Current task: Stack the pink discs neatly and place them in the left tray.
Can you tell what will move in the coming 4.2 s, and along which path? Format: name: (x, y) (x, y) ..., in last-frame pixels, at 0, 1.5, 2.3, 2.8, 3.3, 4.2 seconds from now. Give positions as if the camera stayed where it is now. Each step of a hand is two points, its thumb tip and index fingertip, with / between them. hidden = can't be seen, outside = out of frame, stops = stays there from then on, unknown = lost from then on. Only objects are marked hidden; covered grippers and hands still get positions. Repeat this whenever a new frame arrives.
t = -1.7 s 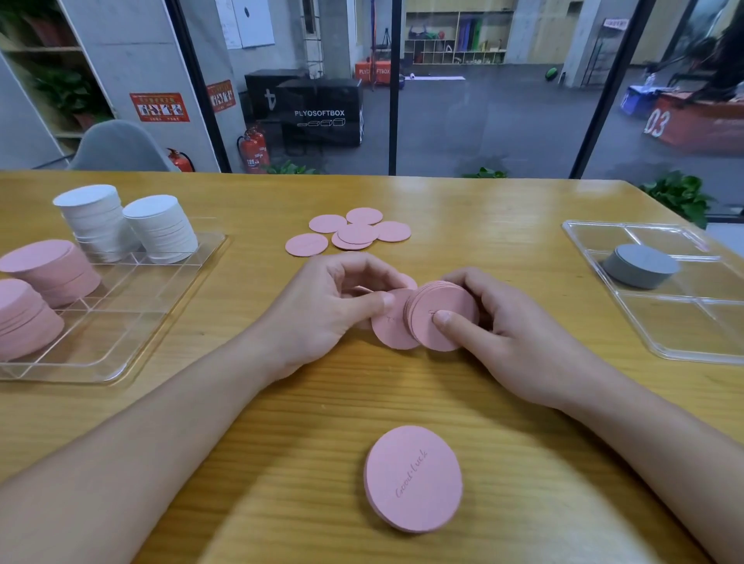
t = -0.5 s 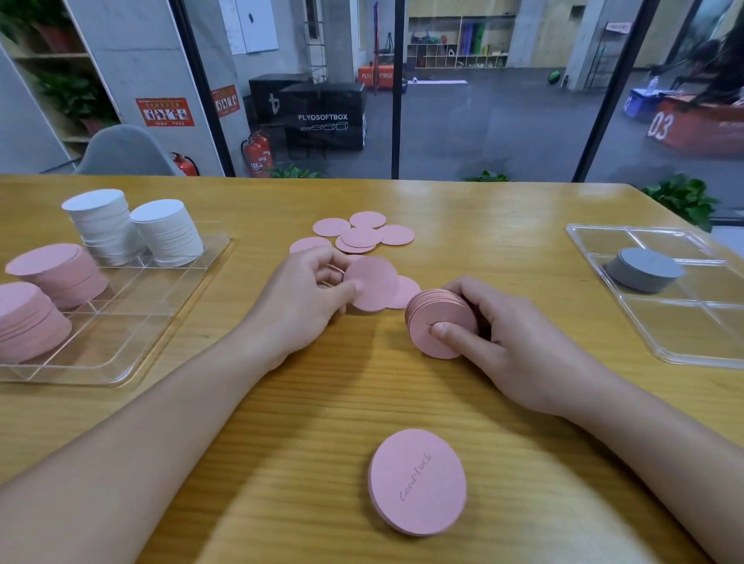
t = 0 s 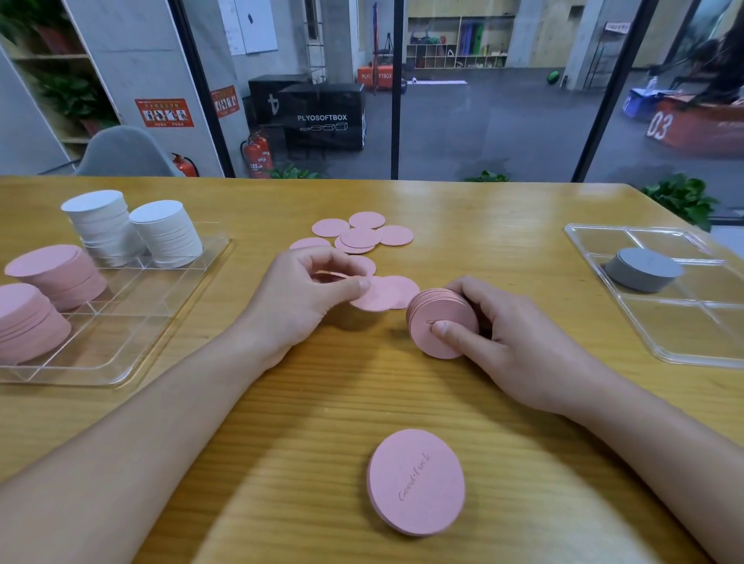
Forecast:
small bunch of pink discs: (442, 323) (437, 325) (438, 326) (435, 323) (428, 318) (428, 309)
pink disc: (401, 291) (377, 304) (371, 300) (396, 316) hidden hidden
pink disc: (362, 265) (362, 265) (362, 265) (358, 266) (354, 268) (374, 289)
left hand: (366, 285)/(364, 279) (391, 314)/(378, 290) (364, 294)/(365, 273) (381, 302)/(394, 292) (359, 275)/(372, 268) (367, 296)/(365, 278)
right hand: (442, 327)/(440, 318) (435, 331)/(436, 321) (438, 331)/(439, 324) (436, 330)/(425, 305) (427, 321)/(428, 310) (428, 313)/(430, 304)

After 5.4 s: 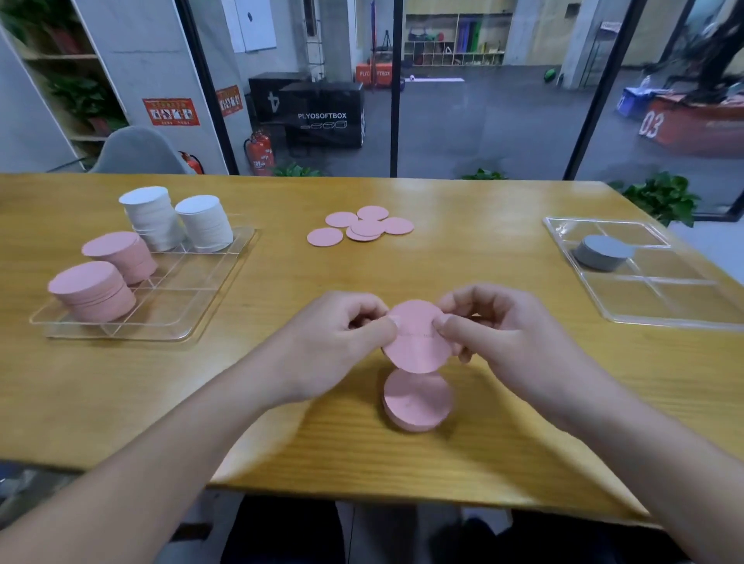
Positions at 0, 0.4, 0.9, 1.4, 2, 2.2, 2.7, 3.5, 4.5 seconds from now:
small bunch of pink discs: (416, 336) (418, 384) hidden hidden hidden hidden hidden hidden hidden
pink disc: (398, 226) (398, 226) (398, 226) (416, 254) (441, 293) (443, 293) (452, 306) (437, 298) (434, 299)
pink disc: (366, 228) (366, 228) (366, 228) (366, 234) (398, 288) (398, 289) (392, 277) hidden hidden
pink disc: (362, 236) (362, 236) (362, 236) (366, 246) (395, 303) (395, 304) (392, 295) stops
pink disc: (341, 219) (341, 219) (341, 219) (356, 235) (382, 264) stops
pink disc: (372, 213) (372, 213) (372, 213) (371, 209) (413, 258) stops
left hand: (393, 325)/(383, 346) (396, 369)/(400, 388) (356, 238)/(363, 230) (349, 220)/(359, 225) (387, 267)/(391, 263) (401, 280)/(393, 275) (381, 264)/(379, 262) (387, 278)/(398, 269) (392, 279)/(408, 280)
right hand: (443, 325)/(442, 323) (444, 374)/(453, 373) (404, 248)/(400, 242) (372, 229)/(375, 235) (442, 291)/(439, 264) (435, 298)/(442, 284) (447, 294)/(453, 301) (436, 297)/(438, 302) (434, 297)/(438, 303)

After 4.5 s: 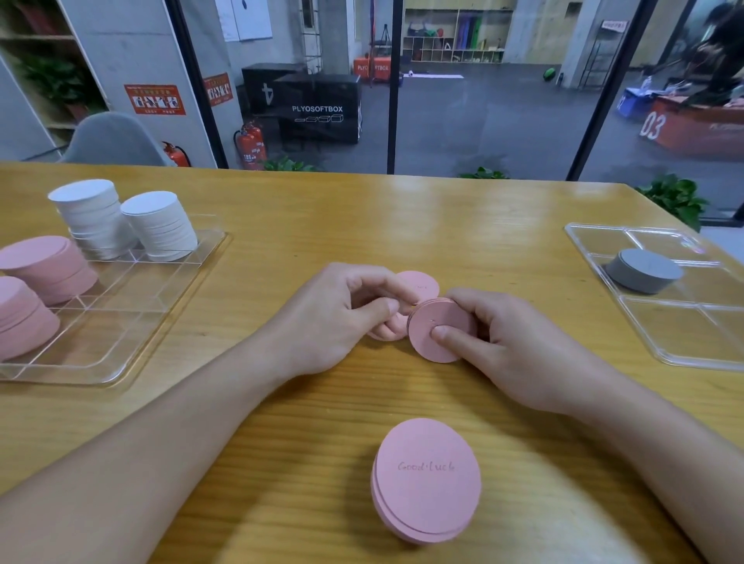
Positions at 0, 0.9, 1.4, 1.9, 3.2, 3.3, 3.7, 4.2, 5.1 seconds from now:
pink disc: (369, 286) (369, 286) (369, 286) (369, 286) (369, 286) (369, 286) (366, 293) (387, 297) hidden
left hand: (387, 304)/(409, 307) (388, 311)/(395, 301) (360, 318)/(360, 292) (356, 331)/(335, 300) (372, 301)/(356, 282) (370, 302)/(350, 274) (382, 307)/(361, 280) (372, 265)/(376, 288) (403, 311)/(423, 296)
right hand: (442, 331)/(447, 339) (445, 318)/(455, 326) (437, 332)/(442, 335) (437, 331)/(443, 337) (441, 325)/(445, 331) (441, 325)/(443, 330) (441, 325)/(445, 330) (450, 319)/(453, 327) (447, 323)/(445, 325)

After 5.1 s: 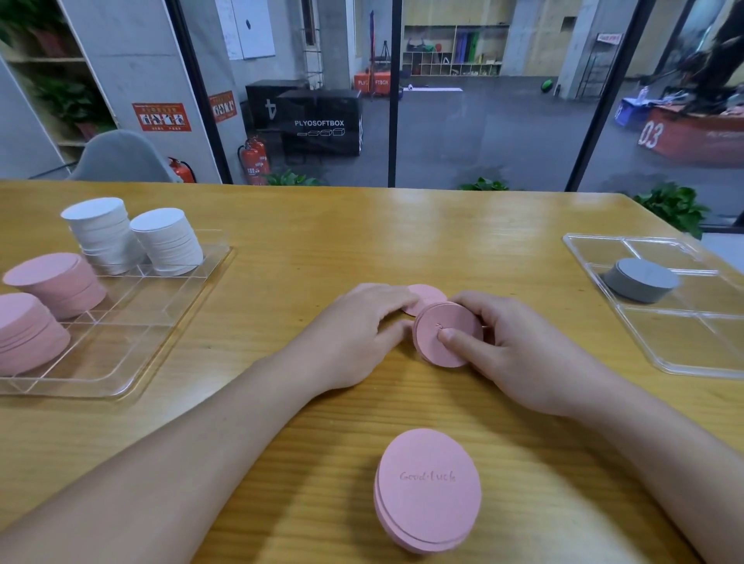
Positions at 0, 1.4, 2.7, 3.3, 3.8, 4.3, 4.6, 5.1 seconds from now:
pink disc stack: (427, 495) (427, 495) (427, 495) (436, 485) (426, 474) (418, 407) (422, 402) (425, 405)
pink disc: (448, 334) (441, 335) (439, 469) hidden hidden hidden hidden hidden
left hand: (404, 322)/(423, 308) (399, 333)/(433, 317) (425, 402)/(444, 421) (401, 452)/(409, 457) (410, 452)/(421, 413) (423, 457)/(403, 342) (420, 442)/(392, 327) (420, 449)/(417, 383)
right hand: (447, 334)/(445, 336) (443, 337)/(439, 332) (463, 447)/(475, 459) (440, 513)/(496, 557) (441, 523)/(448, 456) (427, 464)/(435, 357) (436, 455)/(443, 345) (441, 447)/(446, 351)

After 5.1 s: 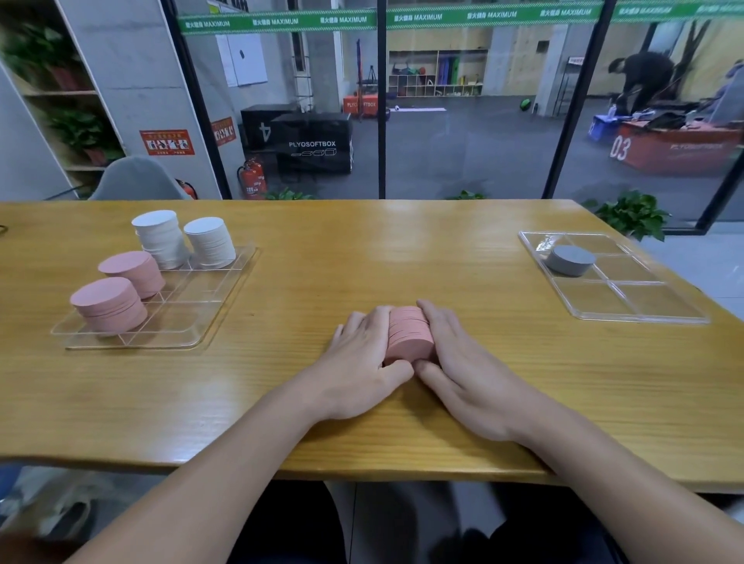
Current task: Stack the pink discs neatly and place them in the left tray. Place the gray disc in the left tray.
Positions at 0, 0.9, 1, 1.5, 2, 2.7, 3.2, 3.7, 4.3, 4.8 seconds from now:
pink disc stack: (409, 334) (225, 295) (191, 284) (167, 306) stops
gray disc stack: (570, 259) (570, 259) (570, 259) (570, 259) (570, 259) (570, 259) (574, 254) (570, 255) (424, 292) (373, 310)
left hand: (406, 359)/(404, 323) (185, 322)/(182, 297) (147, 328)/(135, 302) (119, 322)/(137, 311) (170, 293)/(198, 280) (528, 257)/(532, 261) (561, 245)/(550, 265) (559, 254)/(553, 262) (414, 297)/(406, 288) (358, 317)/(363, 313)
right hand: (420, 357)/(422, 300) (225, 283)/(235, 291) (190, 270)/(199, 283) (165, 290)/(188, 304) (250, 286)/(253, 287) (585, 253)/(580, 251) (578, 255)/(602, 265) (567, 262)/(582, 264) (431, 307)/(429, 292) (380, 326)/(373, 307)

